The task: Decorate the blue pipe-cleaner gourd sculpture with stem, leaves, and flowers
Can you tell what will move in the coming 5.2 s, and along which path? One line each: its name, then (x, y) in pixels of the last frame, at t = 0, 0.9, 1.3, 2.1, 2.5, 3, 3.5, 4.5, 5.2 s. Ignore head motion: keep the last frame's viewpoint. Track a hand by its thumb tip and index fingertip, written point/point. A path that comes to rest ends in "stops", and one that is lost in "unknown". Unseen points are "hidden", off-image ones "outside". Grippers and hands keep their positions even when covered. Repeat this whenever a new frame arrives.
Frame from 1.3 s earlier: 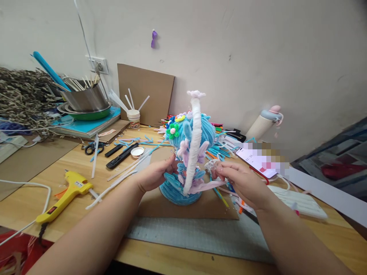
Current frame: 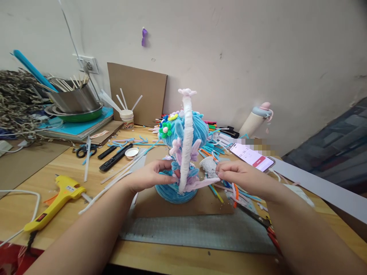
thin string of white pearl beads: (217, 168) (226, 166) (228, 171) (235, 184) (217, 190) (195, 182) (158, 161) (166, 160) (164, 159)
left hand: (178, 182)/(182, 178) (178, 182)/(182, 178) (178, 183)/(182, 174) (167, 182)/(168, 179) (212, 213)/(216, 174) (181, 178)/(180, 177) (161, 156)/(159, 154) (169, 157)/(162, 154) (171, 159)/(161, 159)
right hand: (218, 175)/(230, 183) (229, 165)/(236, 178) (230, 170)/(242, 185) (237, 188)/(250, 207) (224, 202)/(241, 221) (218, 174)/(221, 184) (207, 166)/(208, 177) (187, 164)/(179, 163) (184, 161)/(180, 162)

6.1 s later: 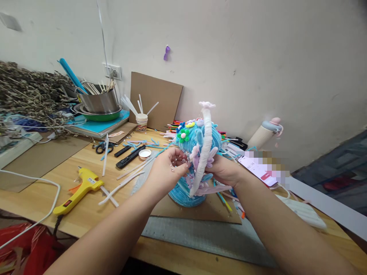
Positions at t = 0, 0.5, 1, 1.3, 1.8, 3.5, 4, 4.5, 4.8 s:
thin string of white pearl beads: (185, 161) (184, 161) (187, 162) (190, 163) (190, 163) (190, 164) (216, 165) (216, 164) (220, 160)
left hand: (193, 164)/(188, 162) (186, 167)/(186, 160) (194, 166)/(191, 164) (192, 165)/(193, 162) (190, 166)/(190, 164) (190, 171)/(192, 163) stops

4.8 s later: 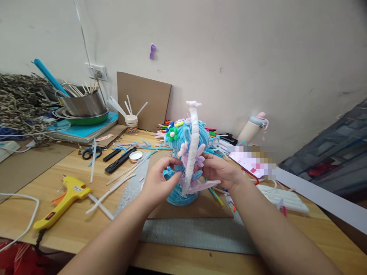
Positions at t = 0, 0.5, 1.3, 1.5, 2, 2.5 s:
thin string of white pearl beads: (208, 158) (216, 147) (241, 136) (247, 136) (268, 144) (252, 166)
left hand: (179, 173)/(182, 167) (179, 172)/(180, 167) (178, 171)/(181, 166) (178, 172)/(181, 167) (173, 169)/(178, 164) (230, 179)/(232, 160)
right hand: (197, 162)/(195, 158) (216, 146)/(217, 145) (241, 134)/(239, 128) (249, 129)/(246, 129) (279, 143)/(270, 149) (340, 178)/(253, 159)

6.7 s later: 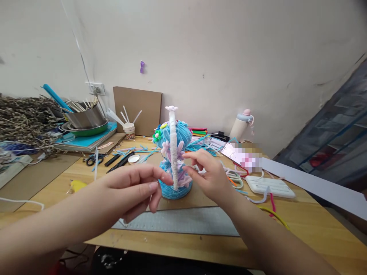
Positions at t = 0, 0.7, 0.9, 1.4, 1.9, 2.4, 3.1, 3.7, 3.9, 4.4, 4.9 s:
thin string of white pearl beads: (171, 180) (160, 184) (146, 167) (137, 148) (144, 145) (156, 150) (162, 150) stops
right hand: (188, 166)/(184, 160) (190, 162)/(188, 163) (186, 161)/(183, 161) (173, 158)/(170, 156) (183, 149)/(179, 145) (180, 152)/(177, 148) (175, 151)/(175, 147) (172, 151)/(173, 146) (170, 151)/(171, 149) stops

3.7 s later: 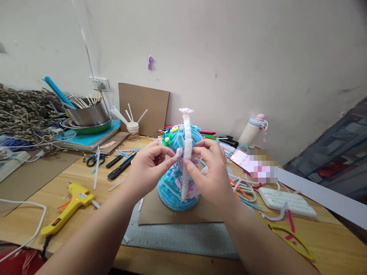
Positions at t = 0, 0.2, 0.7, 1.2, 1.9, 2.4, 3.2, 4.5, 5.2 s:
thin string of white pearl beads: (176, 157) (176, 157) (175, 157) (176, 157) (178, 153) (177, 153) (175, 151) (173, 147) (173, 157)
left hand: (178, 158)/(175, 160) (178, 157)/(175, 159) (177, 156)/(175, 159) (177, 157)/(174, 159) (170, 155)/(178, 154) (170, 156)/(176, 155) (174, 151)/(179, 149) (172, 149)/(174, 149) (176, 156)/(176, 160)
right hand: (187, 160)/(187, 154) (184, 161)/(184, 157) (183, 160)/(182, 158) (183, 160)/(182, 158) (183, 160)/(184, 159) (183, 160)/(182, 160) (182, 161)/(181, 160) stops

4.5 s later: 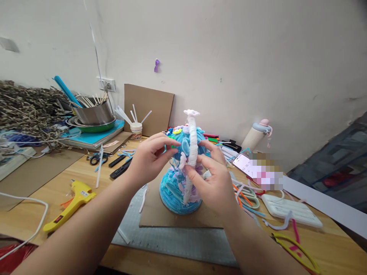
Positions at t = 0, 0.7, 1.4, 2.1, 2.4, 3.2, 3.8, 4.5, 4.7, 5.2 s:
thin string of white pearl beads: (178, 149) (178, 159) (177, 156) (171, 167) (178, 159) (180, 155) (180, 150) stops
left hand: (177, 152)/(179, 151) (181, 159)/(181, 163) (180, 156)/(179, 160) (167, 170)/(168, 172) (179, 161)/(176, 165) (181, 154)/(178, 155) (181, 149)/(184, 152) (184, 150)/(184, 151) (185, 149)/(184, 149) (188, 150)/(184, 145)
right hand: (187, 166)/(185, 164) (185, 166)/(184, 162) (185, 166)/(184, 162) (196, 163)/(190, 159) (213, 158)/(207, 151) (206, 160)/(196, 161) (202, 159)/(195, 167) (198, 155)/(188, 153) (196, 153)/(189, 156) (190, 153)/(183, 148)

